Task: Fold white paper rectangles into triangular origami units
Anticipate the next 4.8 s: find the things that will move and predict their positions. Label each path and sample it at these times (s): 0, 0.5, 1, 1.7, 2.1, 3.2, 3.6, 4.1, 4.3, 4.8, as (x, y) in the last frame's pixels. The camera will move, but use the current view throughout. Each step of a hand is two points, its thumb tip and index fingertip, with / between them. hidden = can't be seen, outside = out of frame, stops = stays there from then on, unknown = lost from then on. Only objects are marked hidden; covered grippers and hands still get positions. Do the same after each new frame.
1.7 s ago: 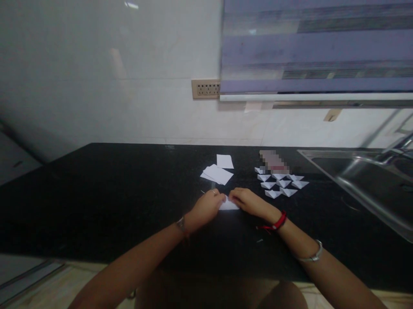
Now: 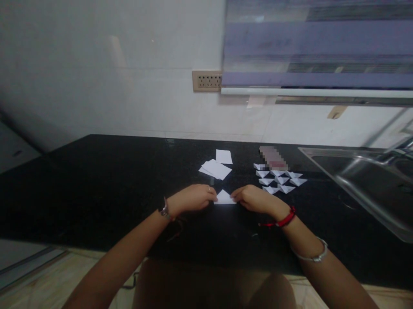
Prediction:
folded white paper: (224, 198) (224, 199) (221, 197) (221, 190) (222, 199) (222, 201) stops
left hand: (209, 200)/(219, 204) (206, 200)/(215, 204) (214, 205)/(214, 201) (213, 185)/(213, 186) (214, 195)/(214, 194) (216, 199)/(216, 199) (216, 199)/(213, 200) (215, 201)/(218, 200) stops

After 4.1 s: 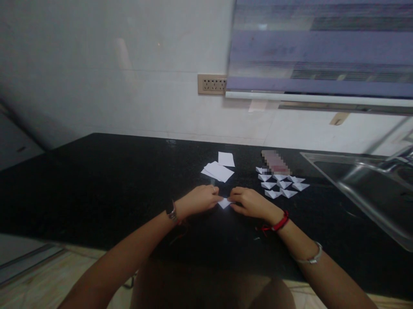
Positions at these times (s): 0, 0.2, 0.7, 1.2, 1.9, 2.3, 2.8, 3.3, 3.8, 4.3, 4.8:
folded white paper: (224, 203) (224, 203) (224, 204) (226, 204) (223, 204) (225, 202) (224, 199) (224, 192) (221, 192) (224, 193) (224, 191)
left hand: (216, 202)/(219, 203) (216, 203)/(220, 203) (215, 202)/(221, 202) (212, 201)/(224, 201) (207, 200)/(218, 202) (203, 197)/(213, 200) (213, 194)/(212, 195) (220, 187)/(215, 191) (221, 191)/(218, 192) (221, 191)/(219, 183) (220, 192)/(220, 187)
right hand: (232, 205)/(228, 203) (233, 206)/(226, 203) (233, 205)/(227, 203) (238, 207)/(239, 208) (234, 205)/(230, 206) (235, 202)/(233, 205) (232, 200)/(231, 199) (230, 197)/(230, 198) (226, 197)/(223, 198) (230, 193)/(223, 192) (231, 190)/(225, 187)

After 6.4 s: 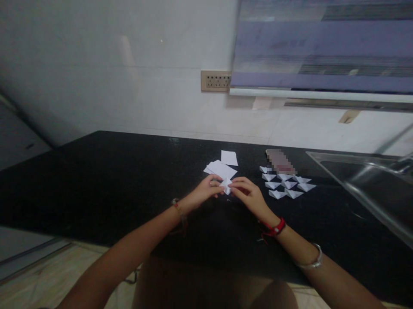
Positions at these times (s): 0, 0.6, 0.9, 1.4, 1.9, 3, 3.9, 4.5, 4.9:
folded white paper: (226, 185) (228, 186) (228, 188) (228, 189) (228, 189) (229, 190) (225, 198) stops
left hand: (226, 189)/(223, 182) (225, 190)/(227, 188) (225, 191)/(226, 191) (225, 193)/(226, 195) (225, 192)/(226, 195) (227, 194)/(225, 184) (222, 196)/(221, 197) (218, 191)/(218, 194) (219, 192)/(218, 194)
right hand: (232, 190)/(229, 188) (233, 191)/(231, 190) (230, 193)/(228, 192) (230, 194)/(231, 193) (229, 195)/(229, 194) (231, 195)/(232, 183) (233, 200)/(225, 200) (230, 203)/(222, 199) (230, 203)/(223, 198)

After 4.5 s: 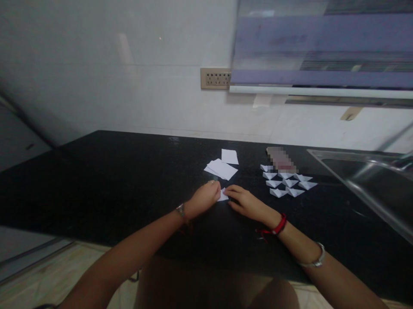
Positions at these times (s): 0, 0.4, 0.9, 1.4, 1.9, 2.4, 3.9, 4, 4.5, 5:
left hand: (219, 190)/(219, 193) (219, 191)/(219, 193) (219, 190)/(219, 191) (218, 191)/(219, 192) (219, 190)/(219, 192) (218, 188)/(219, 190) (211, 205)/(221, 195) (214, 203)/(222, 194) (219, 192)/(219, 192) (223, 192)/(221, 194)
right hand: (231, 202)/(223, 198) (230, 202)/(224, 197) (230, 202)/(221, 193) (228, 204)/(222, 193) (226, 204)/(221, 191) (227, 205)/(221, 192) (227, 202)/(222, 197) (227, 200)/(223, 198) (229, 195)/(225, 190) (228, 197)/(226, 189)

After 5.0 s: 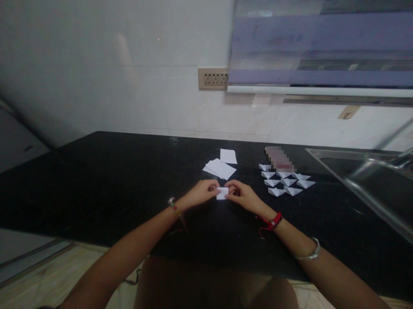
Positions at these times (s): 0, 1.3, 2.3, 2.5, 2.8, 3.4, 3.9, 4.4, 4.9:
right hand: (226, 197)/(225, 188) (229, 192)/(229, 195) (229, 194)/(229, 192) (230, 195)/(229, 195) (231, 202)/(228, 199) (231, 197)/(231, 200) (232, 193)/(231, 197) stops

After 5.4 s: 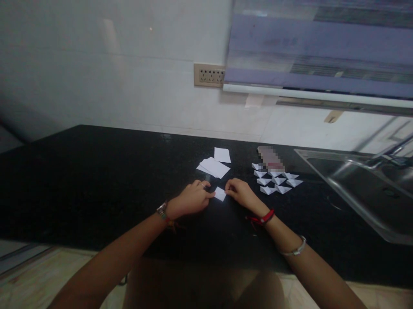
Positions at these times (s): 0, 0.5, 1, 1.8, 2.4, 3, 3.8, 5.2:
folded white paper: (220, 194) (219, 194) (219, 192) (218, 184) (217, 190) (217, 195) stops
left hand: (208, 199)/(216, 197) (213, 197)/(214, 197) (214, 196)/(216, 193) (214, 183)/(216, 180) (213, 189)/(216, 189) (209, 193)/(213, 194) (208, 194)/(207, 196) (202, 198)/(212, 200)
right hand: (227, 191)/(226, 191) (227, 193)/(224, 193) (225, 193)/(225, 194) (225, 186)/(224, 188) (224, 190)/(221, 188) (225, 195)/(224, 197) (223, 201)/(222, 202) (223, 198)/(216, 198)

